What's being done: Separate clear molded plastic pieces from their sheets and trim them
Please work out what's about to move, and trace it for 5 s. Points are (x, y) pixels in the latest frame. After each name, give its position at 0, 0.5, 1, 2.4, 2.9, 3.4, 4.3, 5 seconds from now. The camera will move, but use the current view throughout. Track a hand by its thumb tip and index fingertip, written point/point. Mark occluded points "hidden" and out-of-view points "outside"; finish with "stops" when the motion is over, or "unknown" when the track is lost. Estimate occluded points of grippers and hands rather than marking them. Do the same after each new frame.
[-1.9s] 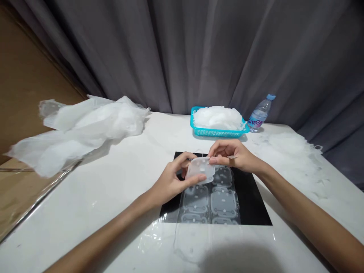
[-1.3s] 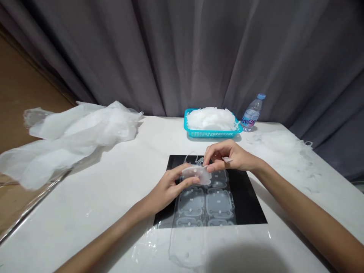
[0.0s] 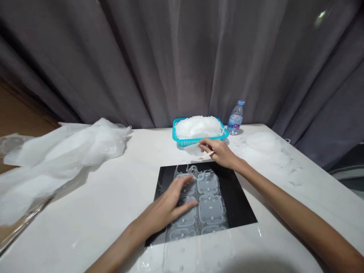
clear molded plastic piece: (193, 150) (191, 113) hidden hidden hidden hidden hidden hidden
thin flat white tool: (208, 154) (200, 104) (175, 113) (232, 184) (228, 185) (227, 186) (233, 187) (246, 173)
left hand: (195, 200)/(195, 178) (195, 205)/(196, 184) (192, 206)/(193, 188) (208, 198)/(206, 177) stops
right hand: (200, 148)/(199, 148) (194, 107)/(195, 107) (174, 118)/(178, 114) (212, 188)/(212, 188) (210, 189)/(209, 191) (210, 190)/(207, 192) (214, 188)/(212, 190) (222, 179)/(222, 178)

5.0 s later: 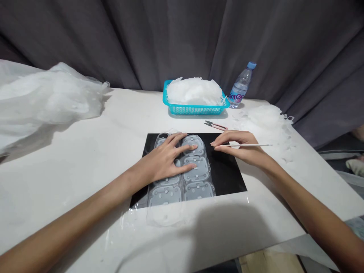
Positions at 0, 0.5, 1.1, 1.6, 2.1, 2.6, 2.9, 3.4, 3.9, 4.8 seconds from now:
thin flat white tool: (242, 145) (222, 159) (217, 162) (219, 162) (218, 163) (224, 161) (219, 164) (216, 165) (222, 165) (217, 166)
left hand: (195, 167)/(197, 147) (196, 168)/(196, 148) (196, 167)/(196, 137) (197, 169)/(193, 151) stops
right hand: (214, 149)/(213, 150) (203, 160)/(199, 161) (199, 161)/(193, 158) (199, 161)/(196, 161) (198, 161)/(194, 162) (204, 161)/(200, 161) (199, 161)/(195, 162) (197, 161)/(194, 161) (202, 161)/(199, 162) (197, 162)/(195, 162)

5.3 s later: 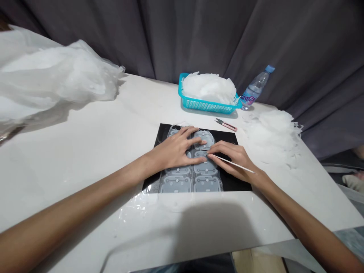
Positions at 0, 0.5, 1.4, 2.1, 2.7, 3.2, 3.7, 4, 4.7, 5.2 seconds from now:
clear molded plastic piece: (204, 140) (204, 140) (205, 132) (198, 138) (201, 137) (200, 138) (204, 137) (204, 138) (199, 144) (198, 152)
clear molded plastic sheet: (192, 164) (192, 164) (192, 164) (192, 164) (192, 164) (194, 162) (198, 159) (198, 159) (196, 163) (197, 163)
thin flat white tool: (233, 163) (226, 161) (234, 131) (228, 138) (221, 145) (212, 147) (215, 146) (217, 146) (221, 144) (204, 130)
left hand: (204, 161)/(204, 143) (205, 160)/(202, 141) (205, 160)/(199, 123) (203, 134)/(194, 140) (209, 135)/(203, 142) (210, 141)/(206, 143) (211, 139)/(209, 142) (212, 139)/(210, 141) (214, 142)/(208, 147) (209, 155)/(202, 159)
right hand: (211, 156)/(208, 156) (208, 155)/(204, 152) (213, 123)/(212, 133) (228, 116)/(217, 129) (208, 144)/(211, 146) (215, 144)/(213, 143) (215, 136)/(215, 141) (217, 139)/(215, 141) (215, 138)/(213, 139) (192, 136)/(196, 140)

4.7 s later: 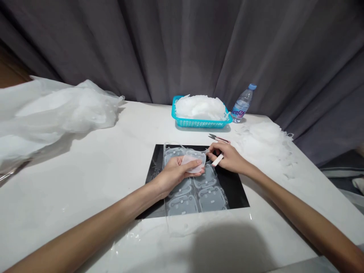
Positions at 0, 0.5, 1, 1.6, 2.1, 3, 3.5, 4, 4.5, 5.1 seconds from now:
clear molded plastic piece: (194, 163) (194, 171) (187, 170) (193, 178) (196, 175) (195, 172) (185, 166) (187, 171) (186, 171) (188, 176)
thin flat white tool: (217, 160) (198, 149) (194, 148) (196, 160) (198, 156) (214, 161) (211, 157) (205, 160) (209, 154) (206, 160)
left hand: (207, 161)/(203, 165) (204, 174)/(198, 178) (197, 162)/(194, 166) (197, 171)/(195, 179) (196, 173)/(196, 176) (195, 178)/(200, 175) (195, 160)/(195, 163) (202, 165)/(198, 167) (200, 171)/(193, 169) (205, 173)/(196, 183)
right hand: (210, 155)/(209, 155) (187, 157)/(192, 159) (185, 157)/(190, 158) (197, 167)/(202, 167) (193, 163)/(200, 167) (201, 169)/(200, 167) (200, 165)/(196, 162) (201, 154)/(199, 155) (199, 162)/(195, 162) (194, 159)/(195, 160)

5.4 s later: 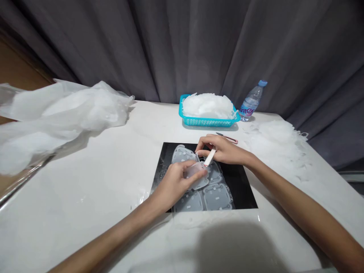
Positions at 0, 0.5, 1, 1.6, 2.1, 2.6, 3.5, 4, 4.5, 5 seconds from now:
clear molded plastic piece: (196, 175) (196, 176) (196, 175) (202, 173) (200, 174) (207, 176) (227, 148) hidden hidden hidden
clear molded plastic sheet: (201, 180) (202, 181) (200, 182) (201, 183) (199, 184) (199, 181) (199, 179) (195, 175) (194, 176) (191, 177)
thin flat white tool: (209, 158) (217, 160) (215, 165) (217, 166) (209, 195) (238, 172) (242, 141) (276, 123) (299, 111) (208, 155)
left hand: (209, 169)/(203, 178) (206, 172)/(204, 178) (203, 168)/(193, 175) (196, 164)/(196, 167) (192, 157)/(190, 162) (193, 160)/(192, 158) (193, 174)/(195, 153) (187, 161)/(184, 154) (189, 177)/(190, 151) (175, 151)/(175, 147)
right hand: (199, 153)/(200, 155) (206, 159)/(208, 159) (200, 166)/(201, 166) (203, 166)/(200, 166) (202, 170)/(204, 178) (214, 168)/(213, 168) (229, 141)/(232, 141) unknown

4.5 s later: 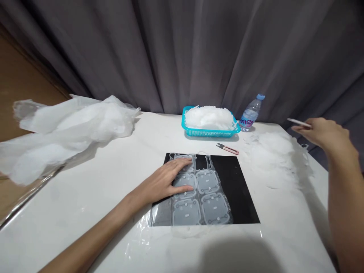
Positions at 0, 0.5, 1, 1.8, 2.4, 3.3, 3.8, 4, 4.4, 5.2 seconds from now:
thin flat white tool: (299, 123) (211, 166) (224, 157) (217, 161) (219, 144) (221, 158) (215, 168) (211, 170) (211, 171) (207, 177)
left hand: (192, 188)/(193, 162) (179, 162)/(178, 157) (169, 152)/(164, 166) (177, 154)/(178, 135) (180, 147)/(180, 142) (189, 181)/(188, 168) (191, 182)/(190, 165) (192, 183)/(188, 166) (192, 182)/(190, 165) (192, 182)/(188, 167)
right hand: (292, 127)/(299, 131) (206, 159)/(208, 156) (214, 156)/(219, 158) (215, 165)/(218, 167) (211, 144)/(215, 146) (210, 147)/(201, 154) (193, 172)/(193, 171) (191, 173)/(193, 173) (190, 173)/(192, 174) (189, 174)/(191, 176)

